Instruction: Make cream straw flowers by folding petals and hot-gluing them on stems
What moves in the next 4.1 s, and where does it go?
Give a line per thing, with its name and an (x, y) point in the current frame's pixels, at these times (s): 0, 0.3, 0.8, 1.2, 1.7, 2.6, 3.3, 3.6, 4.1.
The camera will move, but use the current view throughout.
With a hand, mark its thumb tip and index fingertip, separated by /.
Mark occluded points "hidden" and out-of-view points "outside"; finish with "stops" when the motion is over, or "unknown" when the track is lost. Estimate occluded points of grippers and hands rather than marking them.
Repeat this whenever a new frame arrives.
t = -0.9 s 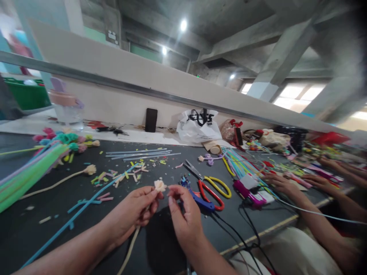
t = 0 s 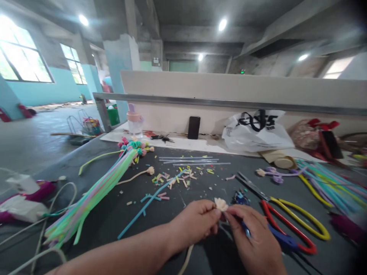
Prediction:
cream pipe-cleaner flower with stem: (221, 205) (222, 206) (223, 212) (220, 205) (223, 208) (226, 212) (226, 216) (228, 219) (227, 219)
left hand: (223, 211)/(222, 223) (218, 210)/(219, 224) (222, 218)/(220, 231) (219, 210)/(215, 223) (219, 213)/(215, 225) (226, 215)/(221, 227) (226, 218)/(227, 230) (229, 221)/(223, 231) (227, 223)/(221, 228)
right hand: (228, 215)/(227, 212) (228, 214)/(226, 212) (235, 214)/(229, 219) (232, 213)/(229, 212) (231, 217)/(232, 217) (236, 223)/(235, 222) (237, 226)/(235, 224) (238, 224)/(237, 226) (248, 223)/(242, 221)

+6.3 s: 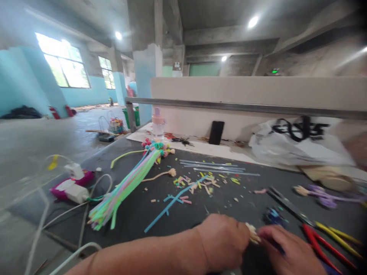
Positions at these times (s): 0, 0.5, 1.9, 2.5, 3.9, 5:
cream pipe-cleaner flower with stem: (252, 234) (256, 239) (262, 260) (262, 256) (255, 227) (216, 178)
left hand: (241, 248)/(240, 244) (260, 244)/(247, 249) (261, 264)/(251, 266) (260, 261)/(251, 265) (246, 230)/(247, 240) (217, 181)/(216, 188)

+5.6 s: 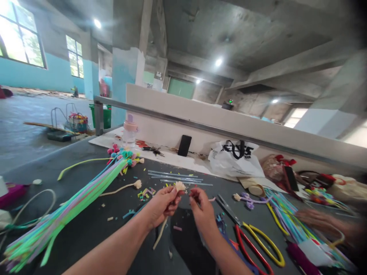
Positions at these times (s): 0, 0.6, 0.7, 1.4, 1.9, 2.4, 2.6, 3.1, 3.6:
cream pipe-cleaner flower with stem: (180, 187) (183, 194) (178, 193) (186, 208) (188, 216) (189, 217) (189, 217) (185, 201) (189, 202)
left hand: (179, 188)/(183, 195) (181, 197)/(184, 201) (177, 195)/(181, 202) (183, 210)/(181, 217) (182, 213)/(180, 223) (185, 214)/(183, 225) (186, 215)/(183, 225) (183, 205)/(182, 213) (185, 206)/(184, 214)
right hand: (191, 197)/(190, 192) (196, 201)/(194, 195) (196, 202)/(193, 196) (197, 207)/(192, 207) (196, 210)/(192, 215) (193, 211)/(193, 216) (192, 212)/(194, 218) (197, 201)/(193, 202) (195, 209)/(195, 209)

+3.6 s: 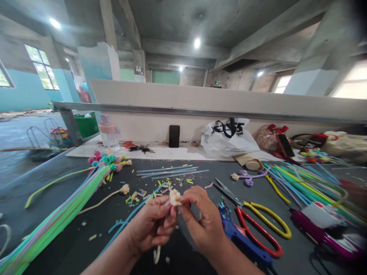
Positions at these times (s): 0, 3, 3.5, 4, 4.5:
cream pipe-cleaner flower with stem: (175, 198) hidden (152, 176) (164, 188) (165, 195)
left hand: (172, 203)/(172, 213) (169, 183)/(174, 182) (151, 178)/(155, 184) (162, 194)/(161, 201) (162, 201)/(160, 210)
right hand: (183, 204)/(181, 205) (121, 157)/(123, 153) (166, 149)/(165, 140) (181, 190)/(176, 186) (177, 200)/(174, 200)

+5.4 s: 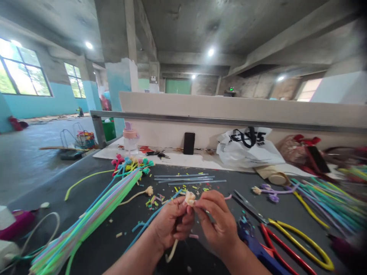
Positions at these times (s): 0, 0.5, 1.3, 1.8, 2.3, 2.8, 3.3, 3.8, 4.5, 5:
cream pipe-cleaner flower with stem: (190, 199) (190, 197) (194, 201) (193, 201) (193, 202) (193, 212) (193, 216) (195, 222) (197, 223) (199, 228)
left hand: (189, 203)/(189, 210) (191, 201)/(190, 208) (193, 203)/(192, 212) (193, 205)/(193, 213) (193, 206)/(193, 213) (190, 218)/(191, 225) (191, 218)/(191, 226) (192, 225)/(193, 229) (195, 221)/(194, 231) (196, 225)/(195, 237)
right hand: (200, 206)/(195, 206) (200, 205)/(197, 203) (203, 207)/(201, 209) (203, 206)/(200, 210) (203, 208)/(198, 211) (203, 210)/(200, 210) (203, 214)/(200, 216) (205, 214)/(200, 213) (198, 214)/(202, 220) (201, 219)/(198, 219)

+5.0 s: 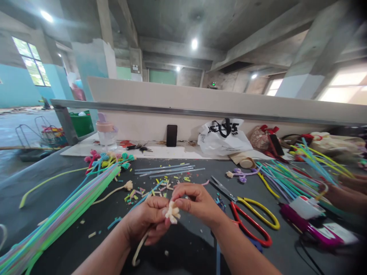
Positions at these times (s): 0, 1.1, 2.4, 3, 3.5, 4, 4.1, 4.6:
cream pipe-cleaner flower with stem: (173, 212) (167, 193) (165, 179) (176, 179) (174, 180) (168, 186) stops
left hand: (170, 211)/(169, 222) (164, 201)/(162, 208) (167, 184)/(169, 186) (174, 192)/(175, 197) (165, 187)/(165, 185) (165, 189)/(165, 184) stops
right hand: (175, 204)/(172, 204) (173, 198)/(175, 201) (170, 187)/(163, 185) (174, 187)/(170, 185) (177, 185)/(174, 194) (170, 192)/(167, 202) stops

